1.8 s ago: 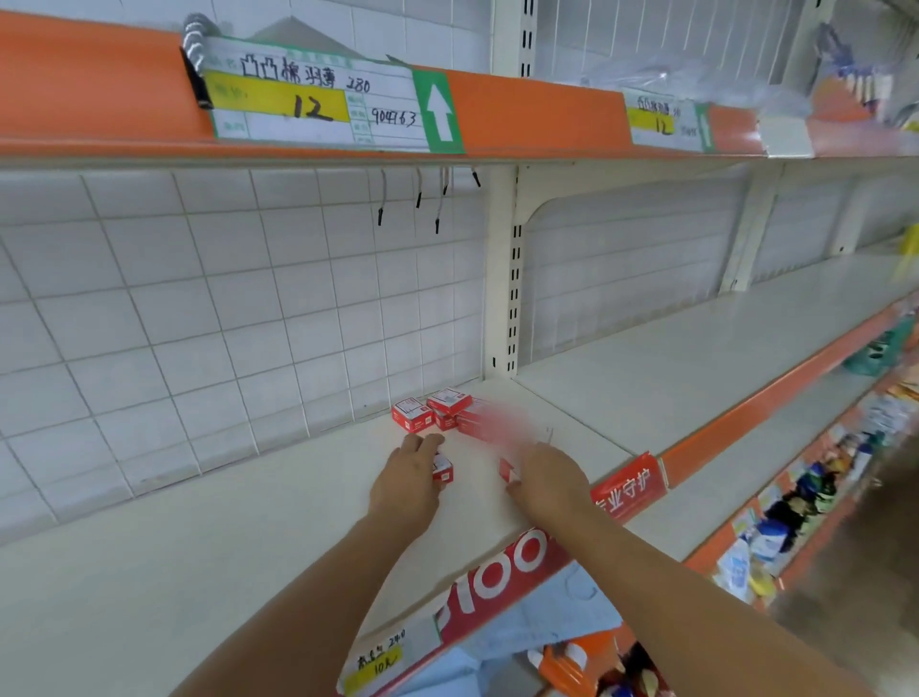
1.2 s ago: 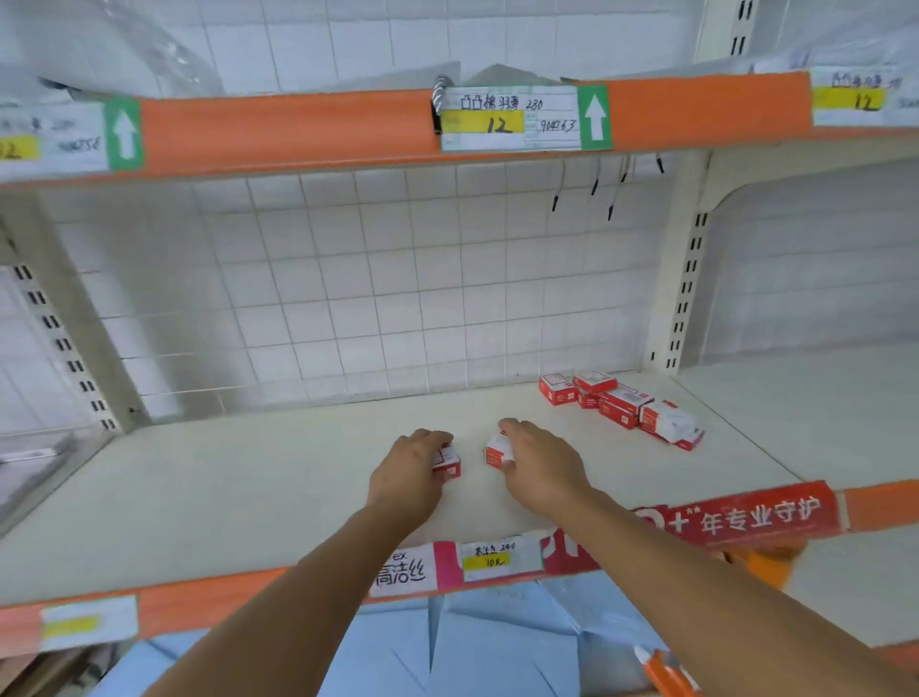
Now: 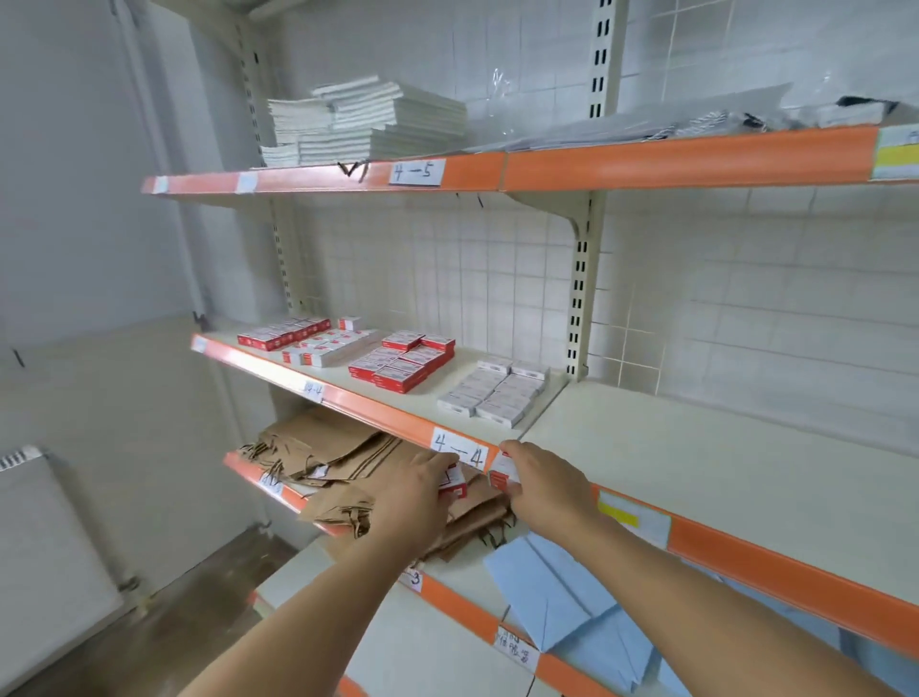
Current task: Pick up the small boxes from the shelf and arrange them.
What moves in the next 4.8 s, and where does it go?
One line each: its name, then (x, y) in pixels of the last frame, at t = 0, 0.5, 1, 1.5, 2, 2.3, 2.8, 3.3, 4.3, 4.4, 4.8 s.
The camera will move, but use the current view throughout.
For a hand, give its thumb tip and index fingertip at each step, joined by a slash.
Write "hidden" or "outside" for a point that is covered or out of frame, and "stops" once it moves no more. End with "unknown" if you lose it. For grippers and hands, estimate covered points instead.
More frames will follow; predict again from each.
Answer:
small red box with white label: (452, 479) (367, 429) (291, 397) (286, 362) (319, 333) (329, 331) (336, 326) (348, 324) (299, 316) (293, 317) (300, 316)
small white box with red patch: (504, 470) (408, 413) (325, 378) (325, 351) (351, 326) (363, 324) stops
left hand: (451, 483)/(457, 446) (368, 428)/(369, 399) (288, 393)/(296, 369) (287, 360)/(294, 339) (320, 335)/(322, 314) (330, 333)/(334, 312) (335, 328)/(340, 307) (350, 329)/(355, 302) (289, 319)/(296, 304) (282, 318)/(290, 306) (291, 314)/(298, 304)
right hand: (514, 478)/(500, 448) (409, 414)/(403, 382) (324, 381)/(324, 354) (323, 355)/(327, 329) (354, 329)/(353, 310) (365, 327)/(368, 309) (372, 330)/(377, 314) (350, 327)/(352, 309) (301, 318)/(307, 305) stops

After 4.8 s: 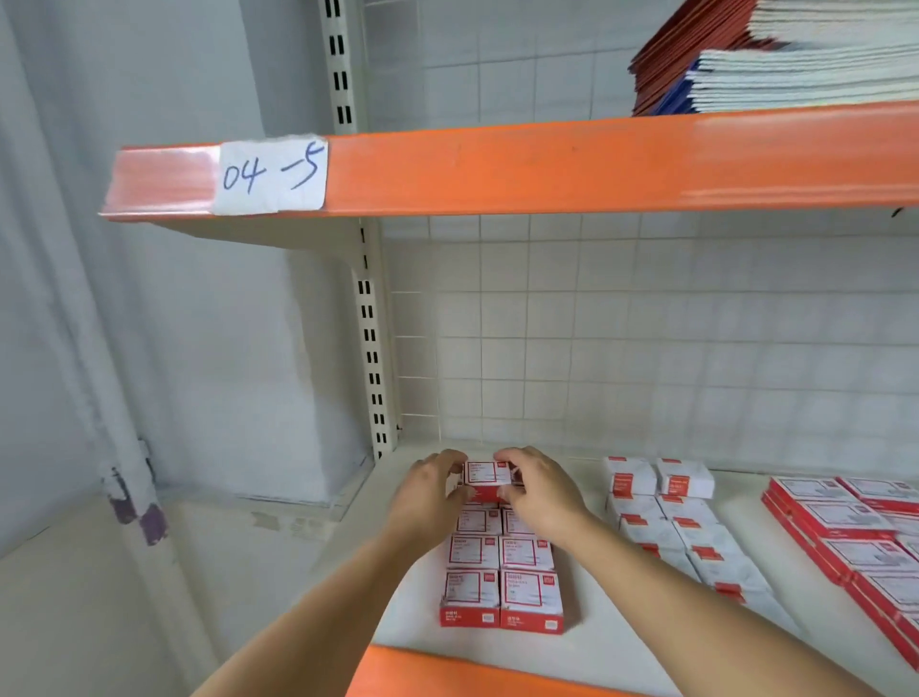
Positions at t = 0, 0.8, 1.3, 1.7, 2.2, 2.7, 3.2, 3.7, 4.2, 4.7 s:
small red box with white label: (488, 477) (476, 463) stops
left hand: (467, 479)/(464, 450) (468, 467)/(458, 429) (557, 519)/(560, 474) (840, 623)/(836, 559) outside unknown
right hand: (499, 480)/(492, 447) (487, 462)/(487, 427) (622, 519)/(625, 473) outside outside unknown

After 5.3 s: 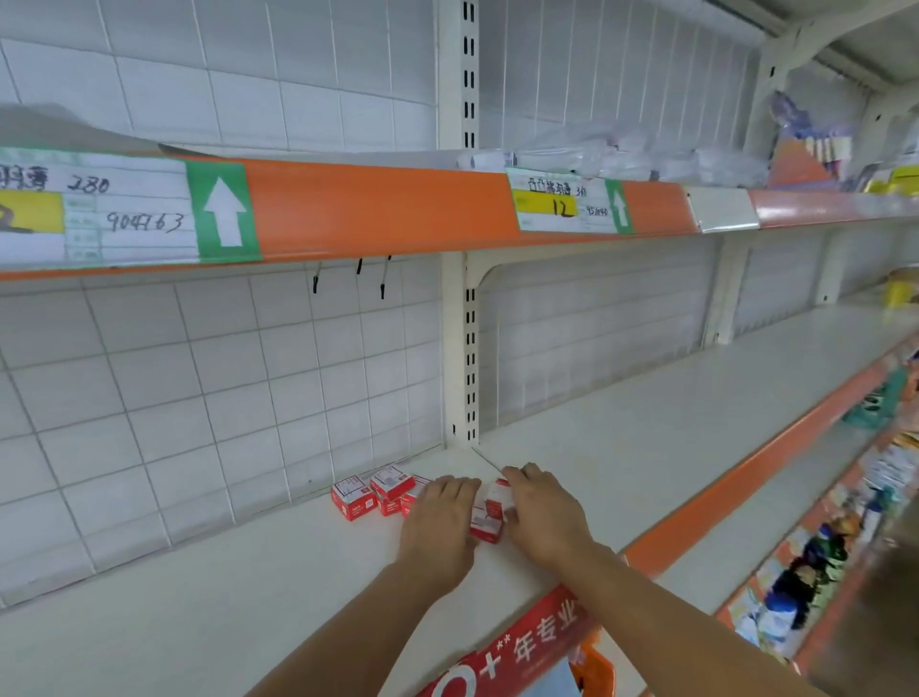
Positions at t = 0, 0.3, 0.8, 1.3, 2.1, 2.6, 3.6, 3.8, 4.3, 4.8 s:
flat red and white staple box: (485, 529) (493, 527) (484, 542) (319, 617) hidden hidden hidden hidden hidden hidden
small white box with red patch: (497, 502) (524, 493) (510, 506) (369, 590) hidden hidden hidden hidden hidden hidden
left hand: (477, 521)/(477, 465) (476, 524)/(497, 479) (486, 542)/(478, 509) (319, 615)/(310, 560) unknown
right hand: (503, 501)/(500, 464) (533, 496)/(525, 462) (512, 503)/(508, 472) (377, 586)/(354, 538) unknown

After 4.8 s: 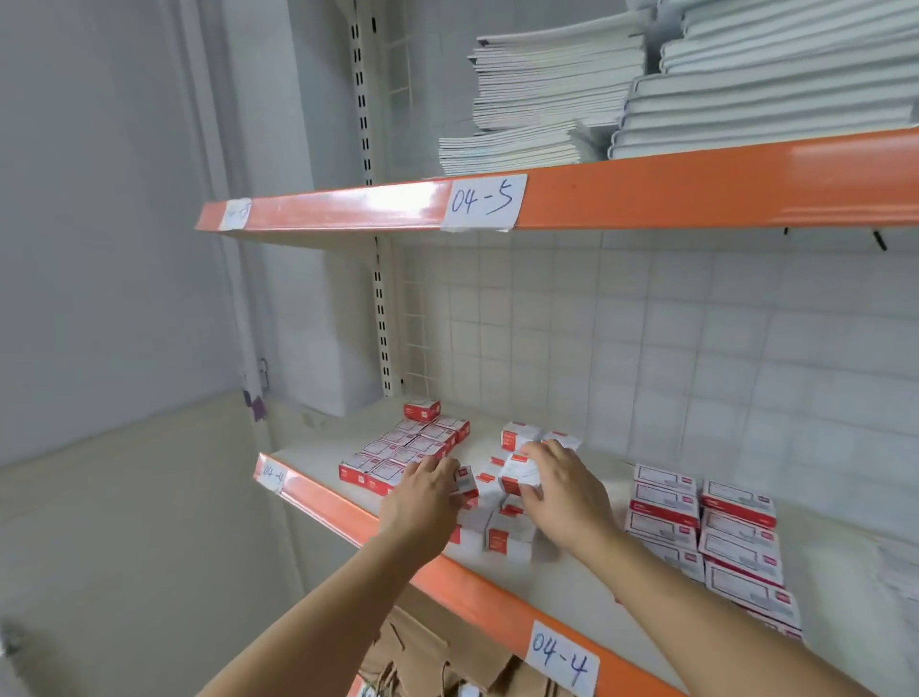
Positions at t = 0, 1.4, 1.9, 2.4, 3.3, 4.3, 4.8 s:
flat red and white staple box: (462, 483) (664, 494) (760, 529) (736, 521) stops
small white box with red patch: (520, 473) (504, 452) stops
left hand: (461, 485)/(455, 455) (654, 499)/(657, 460) (719, 530)/(699, 469) (715, 520)/(696, 467) outside unknown
right hand: (521, 477)/(516, 442) (682, 501)/(666, 462) (781, 542)/(773, 495) (748, 526)/(748, 491) outside unknown

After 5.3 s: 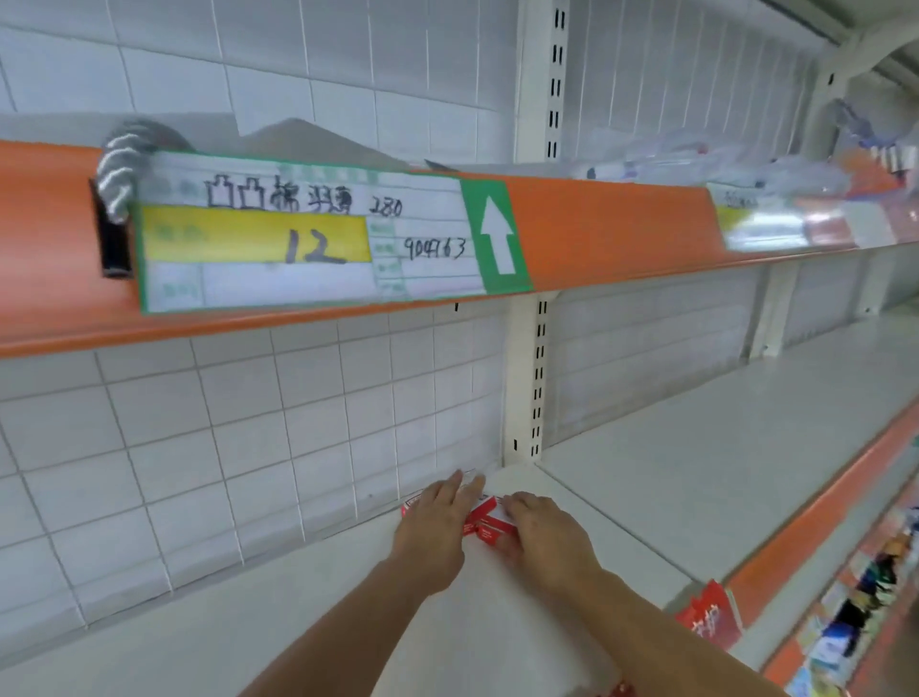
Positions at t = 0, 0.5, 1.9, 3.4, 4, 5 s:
flat red and white staple box: (478, 507) (476, 509) outside hidden hidden hidden
flat red and white staple box: (501, 519) (501, 511) outside hidden hidden hidden
left hand: (451, 522)/(480, 463) (486, 518)/(479, 479) outside unknown
right hand: (490, 521)/(494, 490) (496, 519)/(498, 494) outside unknown

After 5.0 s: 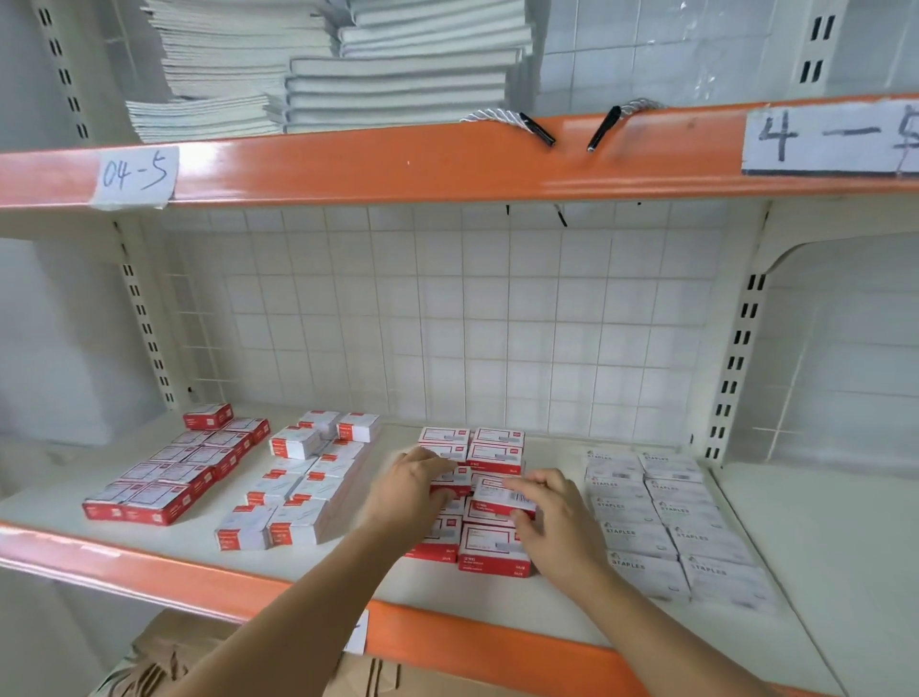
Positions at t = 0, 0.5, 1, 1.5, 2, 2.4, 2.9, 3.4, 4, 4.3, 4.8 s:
flat red and white staple box: (503, 494) (505, 484) (495, 476) (501, 479) (501, 479) hidden hidden hidden hidden hidden hidden
left hand: (449, 480)/(455, 450) (446, 474)/(455, 451) (447, 469)/(451, 448) (511, 477)/(512, 453) (779, 565)/(770, 525) outside outside outside outside outside outside
right hand: (510, 502)/(499, 472) (532, 470)/(519, 471) (514, 484)/(511, 459) (555, 495)/(563, 458) (859, 604)/(876, 548) outside outside outside outside outside outside

